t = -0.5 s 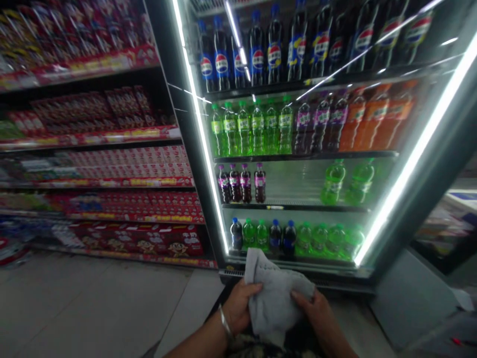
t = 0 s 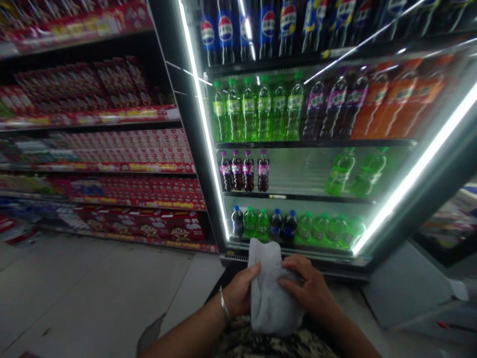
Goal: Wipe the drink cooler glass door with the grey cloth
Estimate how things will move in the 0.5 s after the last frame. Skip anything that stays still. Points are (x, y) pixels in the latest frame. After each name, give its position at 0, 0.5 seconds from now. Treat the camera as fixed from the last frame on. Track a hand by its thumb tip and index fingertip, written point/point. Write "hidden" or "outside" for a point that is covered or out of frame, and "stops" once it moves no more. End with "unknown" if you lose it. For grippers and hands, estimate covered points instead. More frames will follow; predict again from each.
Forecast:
grey cloth: (272, 291) (285, 310)
left hand: (263, 264)/(277, 271) (279, 301)/(282, 306)

